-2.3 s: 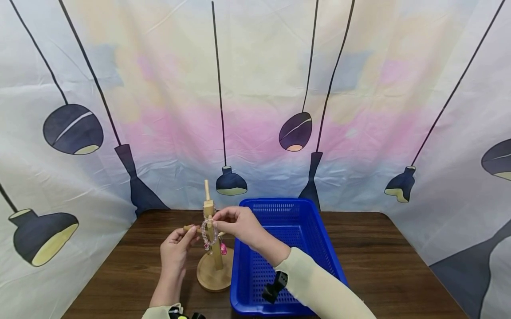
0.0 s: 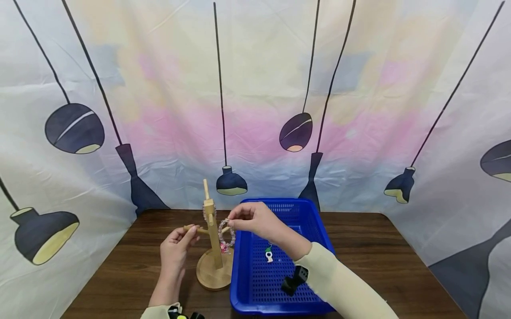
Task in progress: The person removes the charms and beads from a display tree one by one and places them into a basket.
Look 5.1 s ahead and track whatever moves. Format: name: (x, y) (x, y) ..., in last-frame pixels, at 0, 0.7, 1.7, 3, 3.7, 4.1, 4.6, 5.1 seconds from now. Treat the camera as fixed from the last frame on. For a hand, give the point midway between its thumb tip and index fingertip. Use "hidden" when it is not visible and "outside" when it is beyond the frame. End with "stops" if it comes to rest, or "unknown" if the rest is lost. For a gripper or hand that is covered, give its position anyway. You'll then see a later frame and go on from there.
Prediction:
pink beaded bracelet with charm: (227, 235) (244, 242) (259, 252) (265, 263) (271, 260) (273, 259) (276, 257) (279, 254)
right hand: (222, 224) (238, 232) (253, 243) (261, 254) (267, 252) (271, 248) (275, 247) (275, 244)

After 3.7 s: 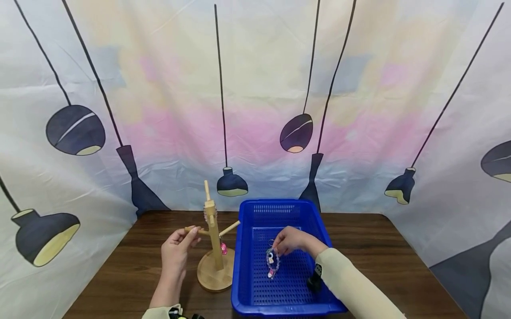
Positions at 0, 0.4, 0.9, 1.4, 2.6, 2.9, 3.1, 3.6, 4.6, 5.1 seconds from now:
pink beaded bracelet with charm: (272, 261) (274, 260) (277, 259) (280, 256) (281, 251) stops
right hand: (268, 253) (272, 249) (275, 248) (276, 245) (277, 243) (276, 242) (277, 243) (277, 244) (277, 243) (279, 234)

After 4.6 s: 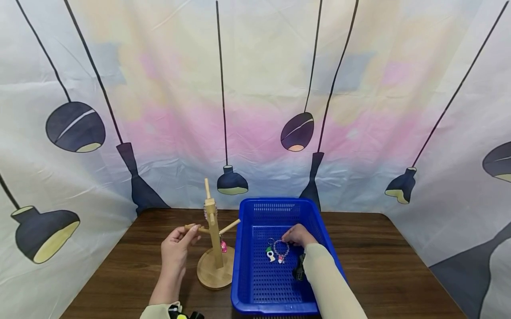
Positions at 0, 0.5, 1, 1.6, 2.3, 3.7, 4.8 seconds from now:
right hand: (277, 242) (279, 233) (271, 214) (256, 214) (240, 219) (231, 223) (229, 235)

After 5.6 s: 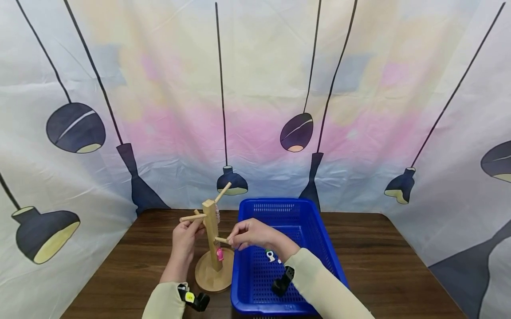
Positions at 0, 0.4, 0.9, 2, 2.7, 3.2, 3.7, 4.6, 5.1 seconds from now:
left hand: (195, 218) (198, 220) (201, 218) (204, 218) (194, 213) (183, 208) stops
right hand: (222, 244) (216, 248) (208, 250) stops

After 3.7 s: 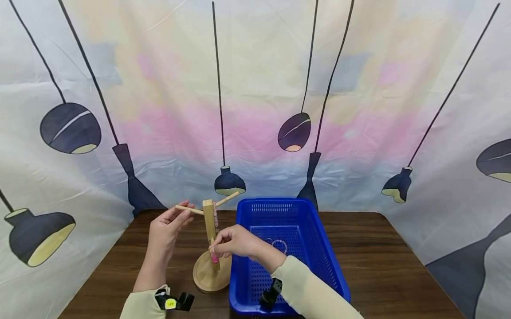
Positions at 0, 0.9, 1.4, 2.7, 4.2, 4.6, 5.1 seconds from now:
right hand: (204, 253) (204, 253) (205, 250) (211, 243) stops

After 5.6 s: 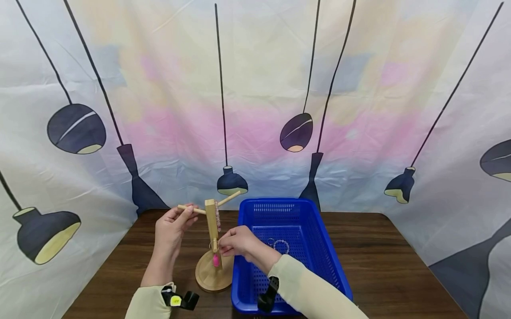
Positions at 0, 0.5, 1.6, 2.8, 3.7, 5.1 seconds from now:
pink charm keychain: (216, 260) (217, 262) (215, 266) (217, 261) (239, 242) (252, 254)
right hand: (211, 246) (211, 249) (210, 253) (213, 245) (235, 229) (247, 242)

